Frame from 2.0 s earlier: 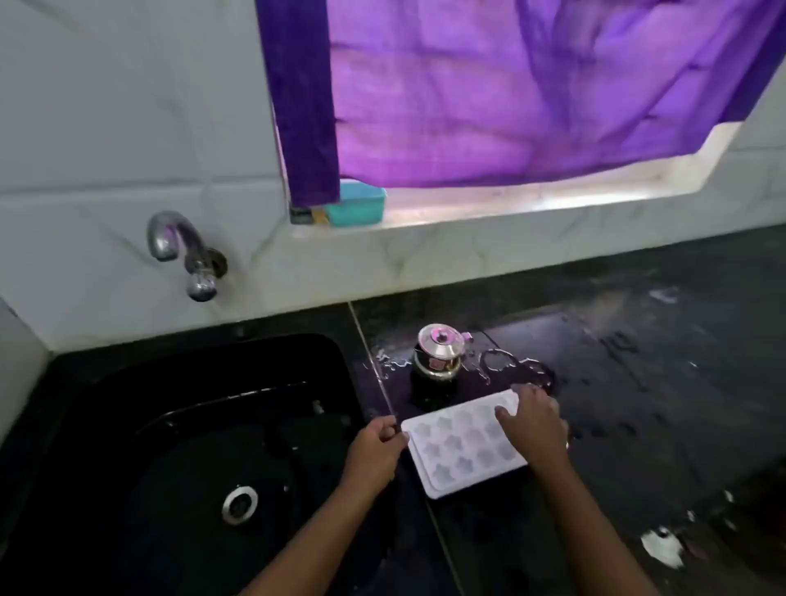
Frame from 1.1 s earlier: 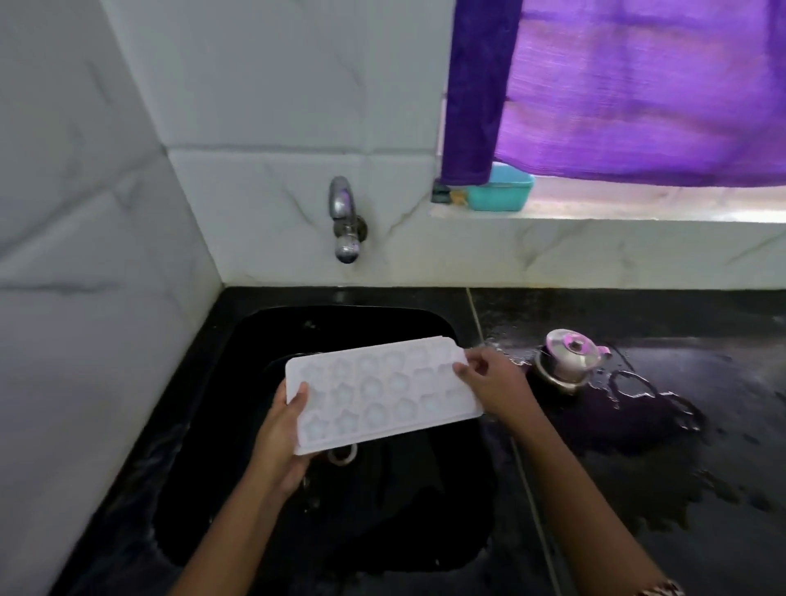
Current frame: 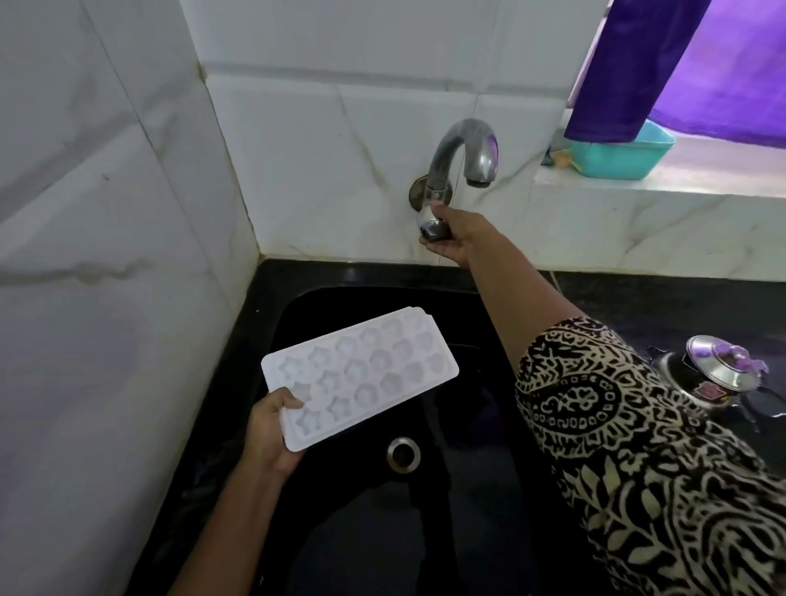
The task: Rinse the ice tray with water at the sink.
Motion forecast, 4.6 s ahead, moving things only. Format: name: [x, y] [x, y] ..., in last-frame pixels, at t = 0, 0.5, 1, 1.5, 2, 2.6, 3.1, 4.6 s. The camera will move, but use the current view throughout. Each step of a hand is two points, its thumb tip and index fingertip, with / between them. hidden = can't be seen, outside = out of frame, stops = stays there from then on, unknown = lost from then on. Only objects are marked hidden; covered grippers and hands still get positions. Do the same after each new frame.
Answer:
white ice cube tray: [361, 374] [348, 366] [395, 379] [378, 374] [369, 375] [379, 378] [372, 378] [364, 370]
left hand: [306, 403]/[321, 366] [290, 373]/[309, 360] [325, 369]/[355, 368] [316, 368]/[344, 364] [273, 360]/[338, 360] [291, 356]/[346, 356] [280, 355]/[336, 352] [271, 362]/[325, 354]
right hand: [426, 205]/[430, 217] [477, 240]/[466, 246] [441, 346]/[438, 338] [418, 342]/[422, 328] [414, 341]/[419, 327] [416, 340]/[425, 327] [427, 342]/[424, 328] [423, 346]/[422, 334]

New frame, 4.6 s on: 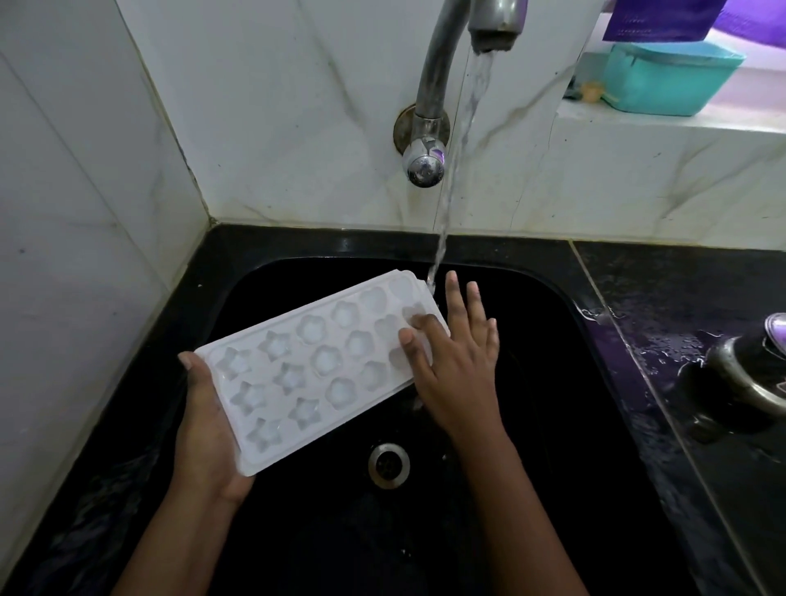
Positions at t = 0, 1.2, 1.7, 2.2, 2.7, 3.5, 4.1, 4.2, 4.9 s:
white ice cube tray: [328, 361] [327, 358] [339, 362] [329, 361] [328, 350] [333, 351] [317, 347] [331, 350] [331, 347]
left hand: [191, 351]/[275, 340] [193, 349]/[273, 334] [199, 345]/[277, 337] [190, 345]/[268, 336] [190, 350]/[264, 336] [193, 345]/[267, 336] [175, 345]/[245, 333] [190, 345]/[260, 334] [194, 342]/[267, 334]
right hand: [408, 329]/[409, 315] [395, 331]/[403, 303] [397, 328]/[414, 308] [402, 329]/[404, 312] [443, 311]/[437, 302] [410, 330]/[421, 328] [407, 331]/[407, 324] [414, 331]/[419, 325] [401, 335]/[413, 319]

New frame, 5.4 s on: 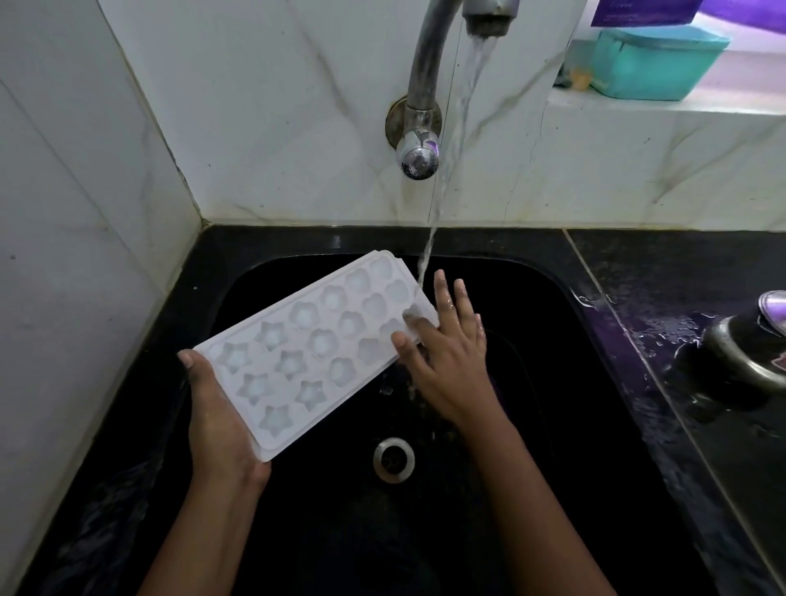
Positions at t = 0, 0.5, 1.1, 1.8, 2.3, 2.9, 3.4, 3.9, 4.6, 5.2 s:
white ice cube tray: [323, 344] [332, 346] [326, 350] [382, 354] [369, 357] [382, 355] [372, 358] [382, 355] [378, 357] [374, 356]
left hand: [185, 344]/[252, 331] [196, 346]/[264, 332] [184, 345]/[257, 334] [265, 323]/[337, 329] [241, 318]/[316, 327] [264, 321]/[325, 327] [251, 318]/[310, 332] [267, 319]/[322, 334] [261, 319]/[319, 332] [253, 320]/[311, 330]
right hand: [398, 329]/[401, 312] [418, 321]/[419, 322] [413, 326]/[409, 324] [415, 320]/[416, 306] [410, 317]/[411, 307] [421, 313]/[422, 297] [400, 321]/[402, 297] [400, 321]/[410, 295] [410, 319]/[409, 298] [415, 316]/[416, 292]

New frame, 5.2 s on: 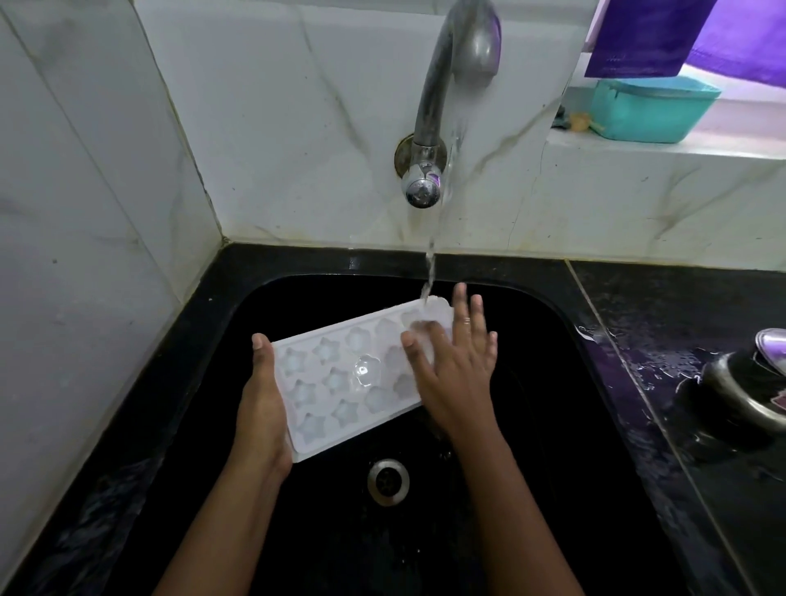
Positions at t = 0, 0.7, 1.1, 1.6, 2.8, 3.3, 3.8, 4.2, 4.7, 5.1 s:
white ice cube tray: [370, 371] [368, 360] [371, 355] [369, 358] [370, 359] [362, 357] [341, 346] [351, 347] stops
left hand: [258, 330]/[312, 343] [251, 332]/[310, 344] [257, 330]/[315, 340] [251, 332]/[309, 340] [256, 333]/[313, 342] [246, 334]/[302, 340] [224, 339]/[280, 340] [234, 341]/[292, 341] stops
right hand: [409, 333]/[415, 313] [407, 340]/[413, 332] [390, 340]/[409, 319] [406, 335]/[414, 323] [406, 337]/[414, 321] [401, 338]/[406, 325] [428, 324]/[429, 325] [402, 341]/[405, 330] [399, 343]/[407, 339] [401, 341]/[410, 338]

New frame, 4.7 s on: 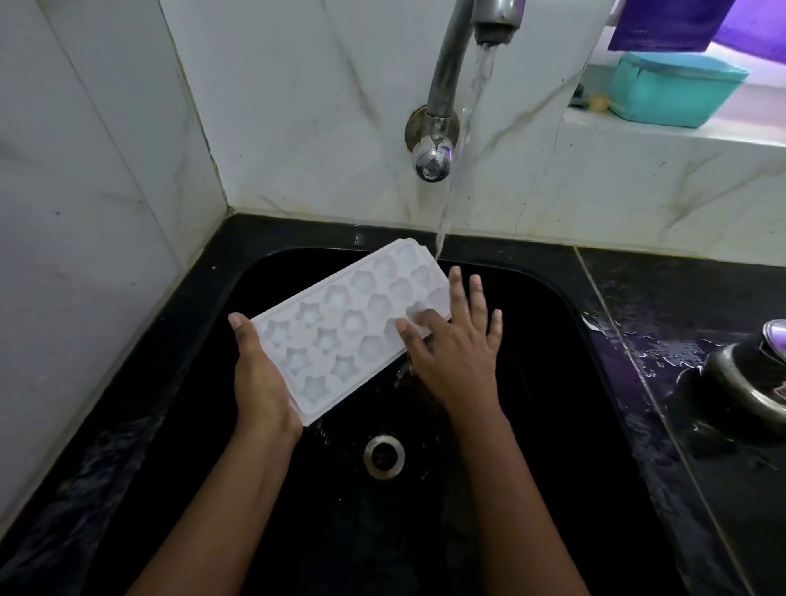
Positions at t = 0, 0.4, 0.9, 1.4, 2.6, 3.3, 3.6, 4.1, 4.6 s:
white ice cube tray: [355, 323] [357, 321] [346, 319] [358, 317] [363, 323] [402, 346] [402, 339] [406, 344] [404, 347]
left hand: [237, 306]/[294, 312] [241, 304]/[298, 313] [226, 304]/[280, 309] [241, 304]/[297, 311] [248, 305]/[303, 316] [290, 305]/[345, 328] [293, 307]/[349, 329] stops
right hand: [401, 317]/[410, 315] [404, 315]/[413, 314] [380, 324]/[395, 307] [385, 320]/[408, 299] [406, 322]/[415, 314] [406, 315]/[404, 310] [390, 320]/[403, 297] [406, 311]/[413, 302] [411, 308]/[411, 305]

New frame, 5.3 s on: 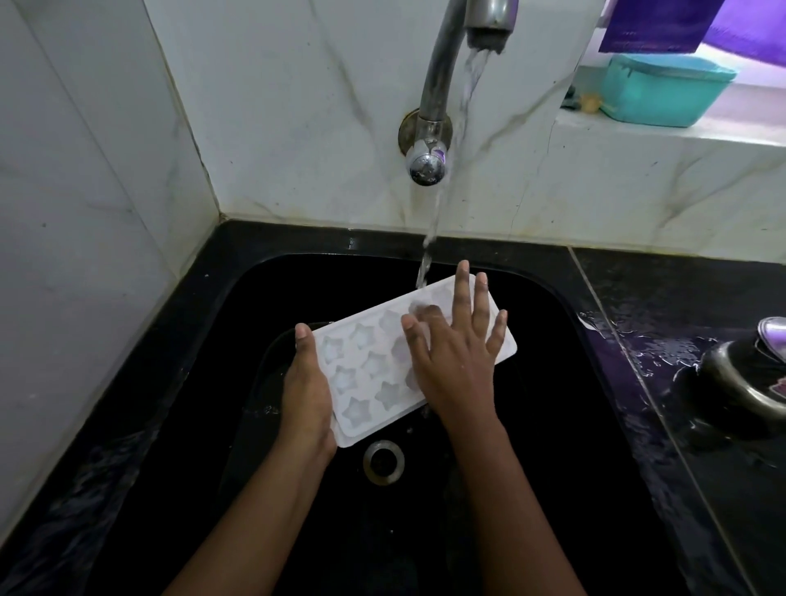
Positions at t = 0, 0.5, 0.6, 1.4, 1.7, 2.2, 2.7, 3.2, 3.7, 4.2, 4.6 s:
white ice cube tray: [407, 350] [397, 347] [401, 350] [392, 338] [392, 335] [384, 336] [390, 334] [392, 337] [387, 333] [394, 333] [374, 325]
left hand: [299, 320]/[348, 335] [291, 316]/[341, 333] [292, 317]/[341, 333] [285, 322]/[338, 332] [287, 322]/[341, 332] [280, 324]/[333, 332] [291, 325]/[341, 333] [287, 326]/[333, 331] [283, 325]/[332, 331] [286, 322]/[330, 330] [268, 327]/[309, 327]
right hand: [408, 315]/[412, 306] [386, 324]/[398, 299] [406, 314]/[412, 305] [446, 305]/[439, 303] [409, 328]/[409, 314] [397, 327]/[399, 317] [386, 329]/[398, 307] [408, 319]/[408, 319] [389, 330]/[396, 314] [394, 327]/[405, 305] [436, 307]/[431, 301]

